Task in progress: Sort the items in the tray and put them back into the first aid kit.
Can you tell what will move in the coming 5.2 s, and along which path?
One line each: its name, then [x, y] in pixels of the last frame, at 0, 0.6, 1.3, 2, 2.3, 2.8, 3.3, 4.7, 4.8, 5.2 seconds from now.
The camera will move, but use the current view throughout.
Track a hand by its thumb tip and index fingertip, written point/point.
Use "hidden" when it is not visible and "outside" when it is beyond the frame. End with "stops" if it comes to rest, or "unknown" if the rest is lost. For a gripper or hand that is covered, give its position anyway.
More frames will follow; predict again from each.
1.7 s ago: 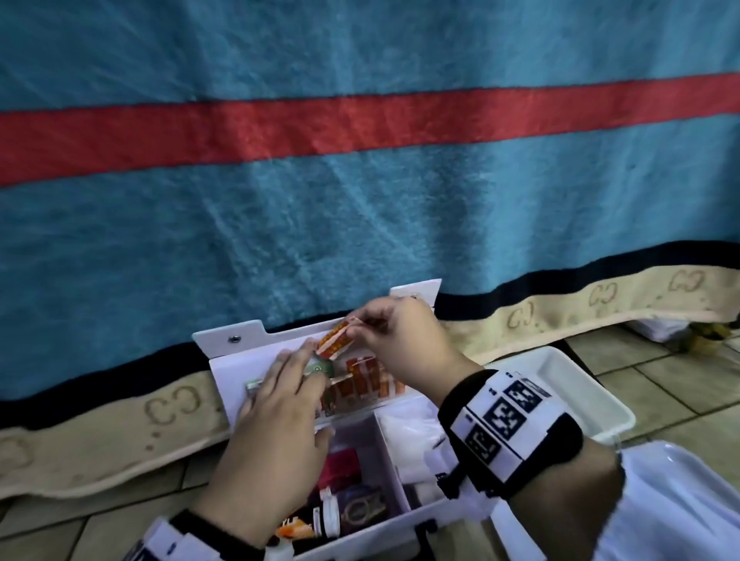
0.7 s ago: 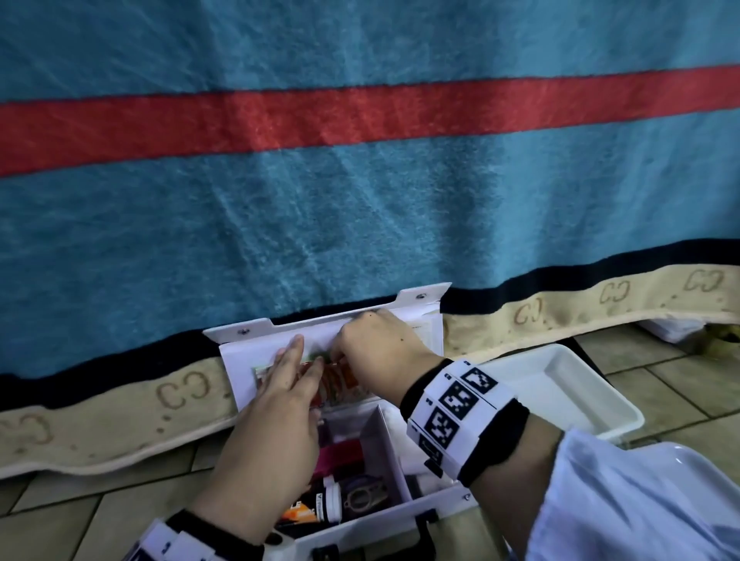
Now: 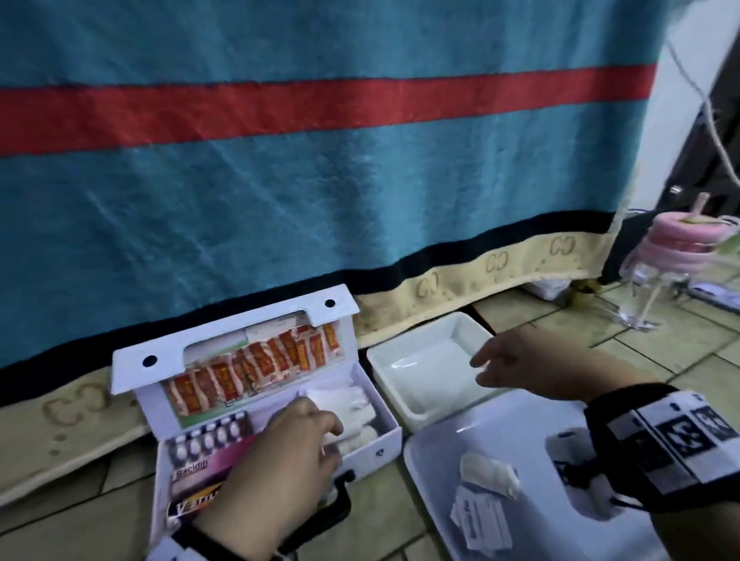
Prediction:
white first aid kit: [260, 422] [260, 422] [260, 422] [287, 421] [276, 406] [273, 404] [275, 402] [264, 423] stops
orange adhesive bandage strip: [489, 474] [493, 475] [498, 431] [337, 389] [311, 297] [313, 314] [311, 329] hidden hidden hidden
white alcohol pad packet: [487, 522] [487, 522] [487, 522] [487, 522] hidden hidden hidden [474, 520] [470, 519] [460, 460]
left hand: [349, 442]/[358, 422] [343, 467]/[356, 470] [339, 457]/[354, 467] [289, 375]/[276, 320] [274, 384]/[259, 317] [272, 387]/[265, 323] [272, 385]/[264, 322] [329, 491]/[332, 483] [325, 483]/[333, 480] [357, 469]/[364, 446]
right hand: [474, 379]/[470, 368] [513, 499]/[504, 461] [503, 435]/[523, 435] [341, 378]/[328, 371] [325, 293]/[324, 287] [322, 306]/[303, 307] [331, 307]/[314, 318] [503, 539]/[460, 507] [503, 529]/[490, 526] [458, 450]/[440, 444]

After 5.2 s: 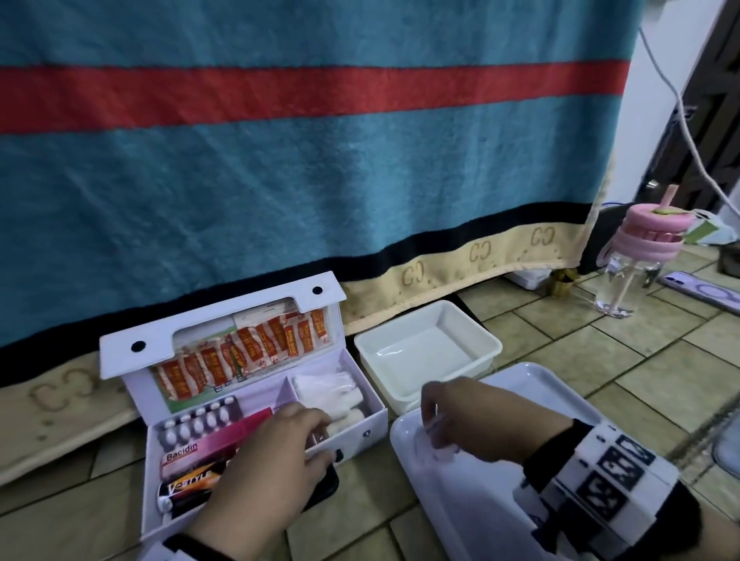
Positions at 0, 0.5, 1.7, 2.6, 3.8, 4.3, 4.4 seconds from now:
white first aid kit: [249, 403] [249, 403] [251, 383] [256, 383] stops
white alcohol pad packet: [441, 436] [319, 379] [256, 327] [254, 339] hidden [259, 346] [259, 346]
white alcohol pad packet: hidden [285, 410] [251, 395] [251, 394] [269, 314] [292, 330] [292, 332]
left hand: [342, 446]/[349, 424] [277, 396]/[274, 409] [246, 374]/[240, 386] [246, 377]/[241, 386] [251, 383]/[260, 328] [252, 376]/[253, 323] [254, 377]/[255, 324]
right hand: [438, 426]/[422, 421] [304, 389]/[302, 373] [270, 322]/[262, 319] [261, 322]/[252, 322] [275, 304]/[276, 305] [292, 308]/[282, 316] [292, 305]/[279, 310]

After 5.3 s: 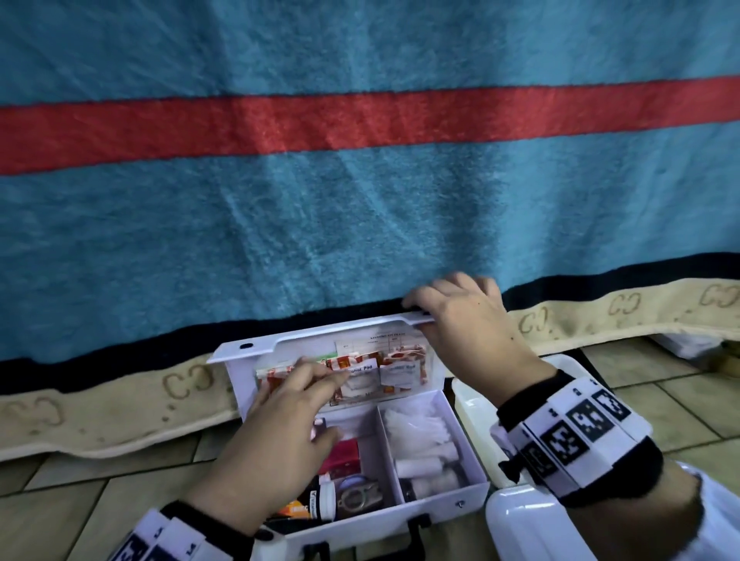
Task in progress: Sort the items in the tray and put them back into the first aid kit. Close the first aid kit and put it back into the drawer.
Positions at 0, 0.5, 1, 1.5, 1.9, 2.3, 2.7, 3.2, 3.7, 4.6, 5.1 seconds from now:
white first aid kit: [356, 430] [353, 467] [355, 486] [360, 480] [355, 476] [354, 474] stops
white plastic container: [486, 428] [486, 428] [486, 428] [486, 428] [486, 428] [486, 428] [486, 428] [638, 383] [651, 400] [605, 411] [601, 410]
clear plastic lid: hidden hidden hidden hidden hidden hidden [623, 459] [600, 443] [706, 389] [569, 408] [569, 407]
left hand: [352, 419]/[360, 358] [254, 418]/[252, 394] outside/[287, 544] [287, 546]/[305, 459] [293, 528]/[308, 458] [341, 522]/[338, 452] [556, 535]/[541, 533] [523, 411]/[535, 420] [546, 466]/[570, 463] [510, 425]/[481, 395] [494, 428]/[486, 424]
right hand: [419, 327]/[403, 307] [445, 400]/[454, 398] outside/[462, 540] outside/[465, 520] [495, 551]/[452, 490] [494, 528]/[467, 487] [653, 446]/[621, 444] [659, 452]/[642, 441] outside [589, 356]/[584, 373] [576, 355]/[575, 365]

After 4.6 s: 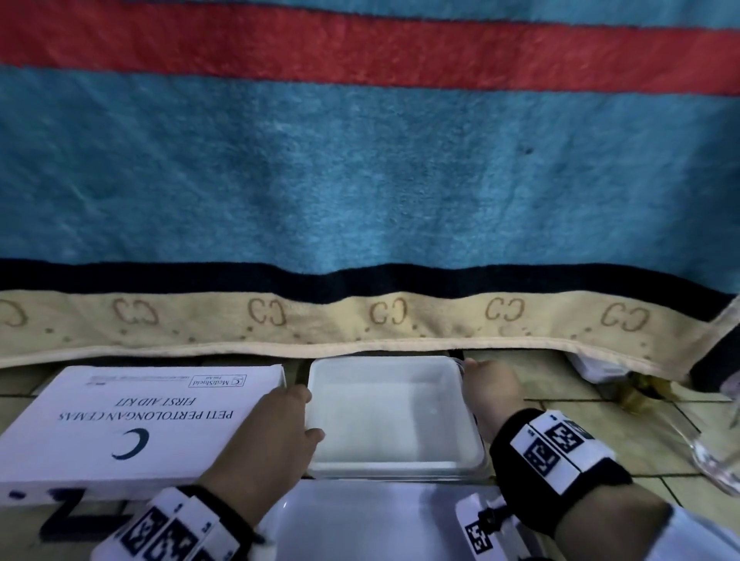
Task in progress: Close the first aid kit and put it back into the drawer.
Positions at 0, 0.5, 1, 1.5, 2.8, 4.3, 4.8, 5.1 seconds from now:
white first aid kit: [133, 430] [133, 430] [133, 430] [133, 430] [133, 430] [133, 430] [32, 524] outside
white plastic container: [391, 421] [390, 420] [392, 421] [391, 416] [294, 547] stops
clear plastic lid: [391, 411] [390, 411] [393, 413] [391, 408] [321, 495] stops
left hand: [325, 417]/[315, 381] [314, 418]/[310, 412] [314, 400]/[327, 361] [321, 439]/[320, 371] outside outside outside unknown
right hand: [467, 361]/[464, 378] [451, 357]/[455, 368] [433, 365]/[447, 357] [455, 446]/[433, 367] outside outside outside unknown

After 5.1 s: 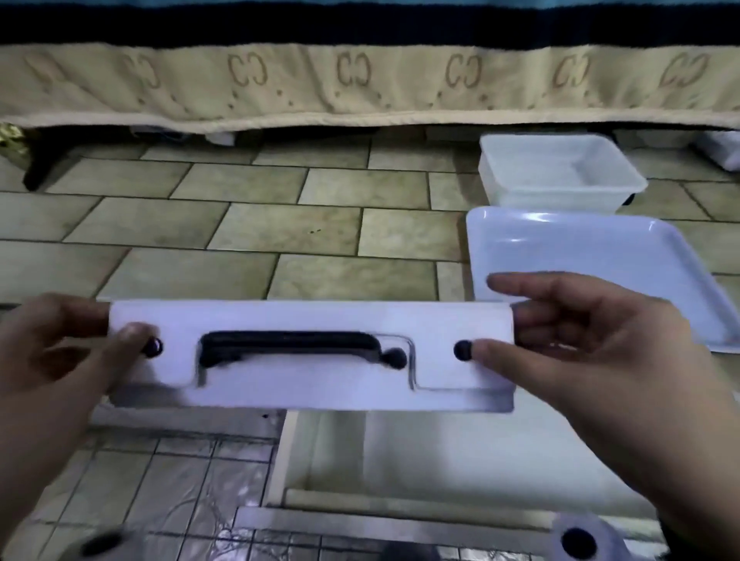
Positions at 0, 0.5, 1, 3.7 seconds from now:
white first aid kit: [312, 353] [424, 429] [423, 427] [404, 421]
right hand: [470, 360]/[480, 307] [528, 450]/[520, 436] [509, 440]/[518, 435] unknown

